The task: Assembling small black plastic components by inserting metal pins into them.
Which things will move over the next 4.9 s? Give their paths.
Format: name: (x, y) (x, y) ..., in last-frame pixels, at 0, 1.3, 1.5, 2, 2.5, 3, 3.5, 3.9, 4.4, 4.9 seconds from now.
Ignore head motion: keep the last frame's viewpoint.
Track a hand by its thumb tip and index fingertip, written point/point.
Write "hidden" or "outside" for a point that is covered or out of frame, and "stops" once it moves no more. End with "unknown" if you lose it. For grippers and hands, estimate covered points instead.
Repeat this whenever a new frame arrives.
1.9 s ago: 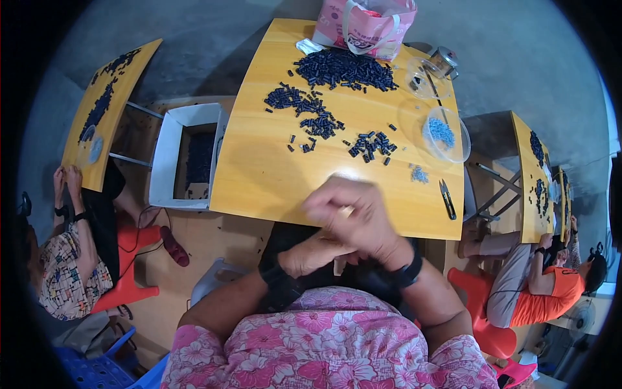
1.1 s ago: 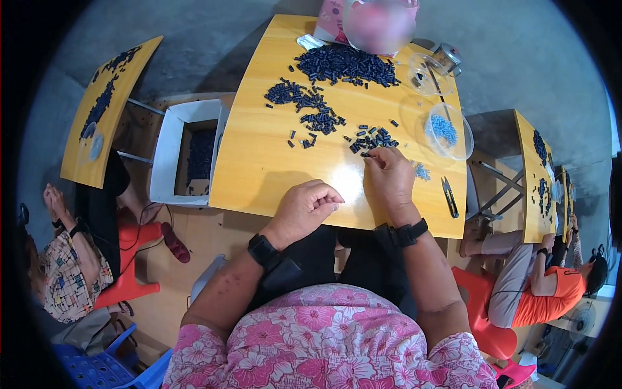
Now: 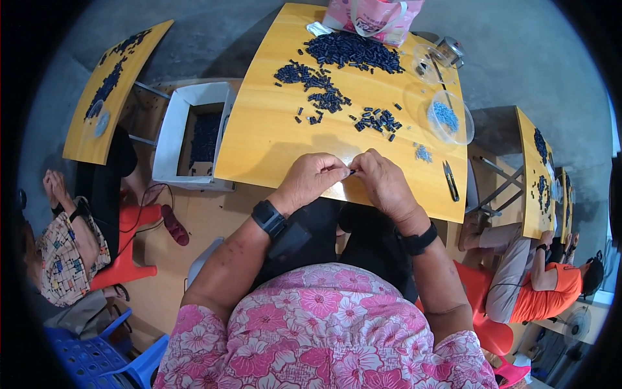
small metal pin: hidden hidden hidden hidden (380, 161) (368, 167) (354, 171) stops
right hand: (356, 174)/(359, 169) (391, 143)/(392, 143) (389, 141)/(391, 139) (387, 144)/(388, 146) (383, 171)/(383, 163) (374, 169)/(371, 168) (354, 172)/(352, 173) (355, 174)/(352, 171) (354, 170)/(353, 169) (357, 169)/(359, 168)

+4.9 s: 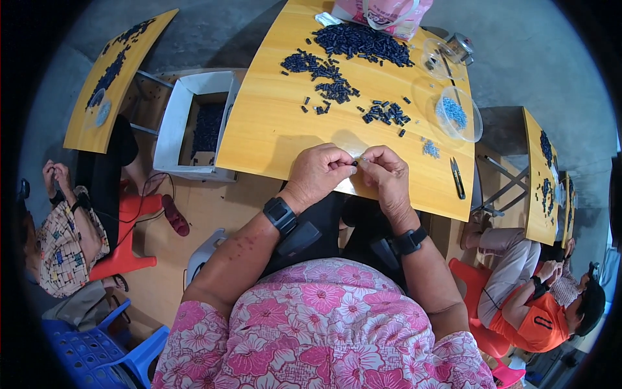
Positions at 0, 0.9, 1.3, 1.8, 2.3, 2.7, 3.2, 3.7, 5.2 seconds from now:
right hand: (363, 162)/(365, 161) (359, 166)/(356, 160) (361, 165)/(359, 157) (361, 160)/(357, 161) (361, 163)/(359, 164) (362, 166)/(359, 161) (364, 178)/(355, 169) (375, 160)/(375, 155) (369, 170)/(371, 164)

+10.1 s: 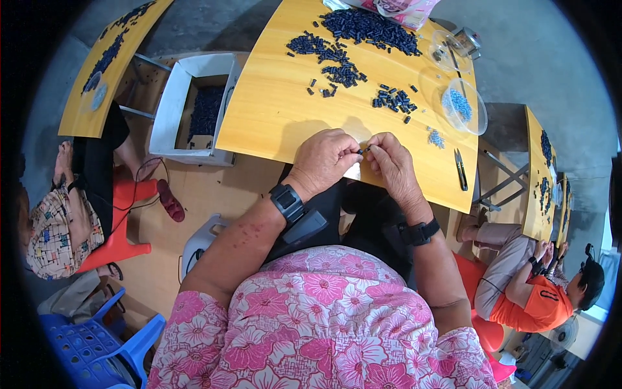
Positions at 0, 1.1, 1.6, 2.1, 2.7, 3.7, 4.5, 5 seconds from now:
right hand: (374, 150)/(369, 150) (373, 149)/(368, 150) (367, 151)/(366, 147) (365, 156)/(365, 150) (367, 161)/(366, 152) (369, 159)/(364, 153) (333, 137)/(327, 122) (323, 134)/(325, 118)

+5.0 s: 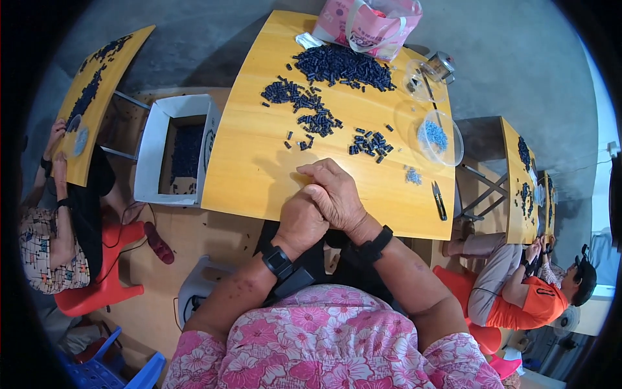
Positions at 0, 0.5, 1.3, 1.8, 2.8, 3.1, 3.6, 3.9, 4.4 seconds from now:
small black plastic sleeve: hidden hidden (337, 213) (339, 240) hidden hidden hidden hidden hidden
left hand: (330, 211)/(328, 201) (332, 207)/(329, 192) (332, 218)/(332, 216) (336, 247)/(339, 243) (329, 230)/(334, 226) (332, 203)/(336, 202) (334, 207)/(334, 206) stops
right hand: (303, 189)/(304, 169) (298, 196)/(303, 174) (345, 176)/(332, 172) (344, 248)/(335, 238) (420, 255)/(423, 246) (419, 223)/(418, 221) (369, 160)/(370, 153) (358, 157)/(357, 146) (355, 165)/(352, 157)

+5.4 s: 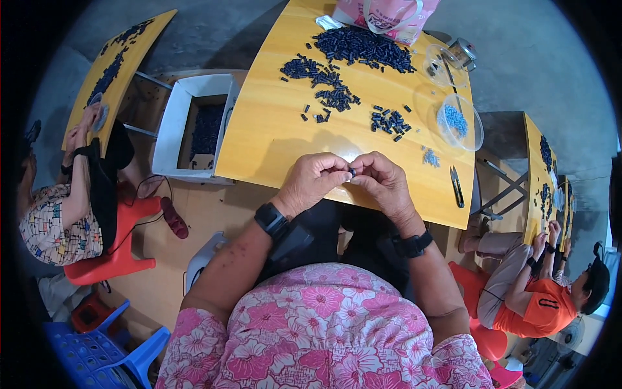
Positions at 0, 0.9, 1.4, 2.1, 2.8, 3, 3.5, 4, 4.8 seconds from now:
small metal pin: hidden hidden hidden hidden hidden (378, 155) (374, 164) (360, 167) (357, 171)
right hand: (354, 181)/(353, 168) (353, 183)/(350, 172) (356, 182)/(352, 174) (383, 133)/(382, 130) (379, 141)/(380, 140) (381, 153)/(380, 153) (381, 165)/(378, 162) (368, 168)/(368, 161) (361, 175)/(357, 162)

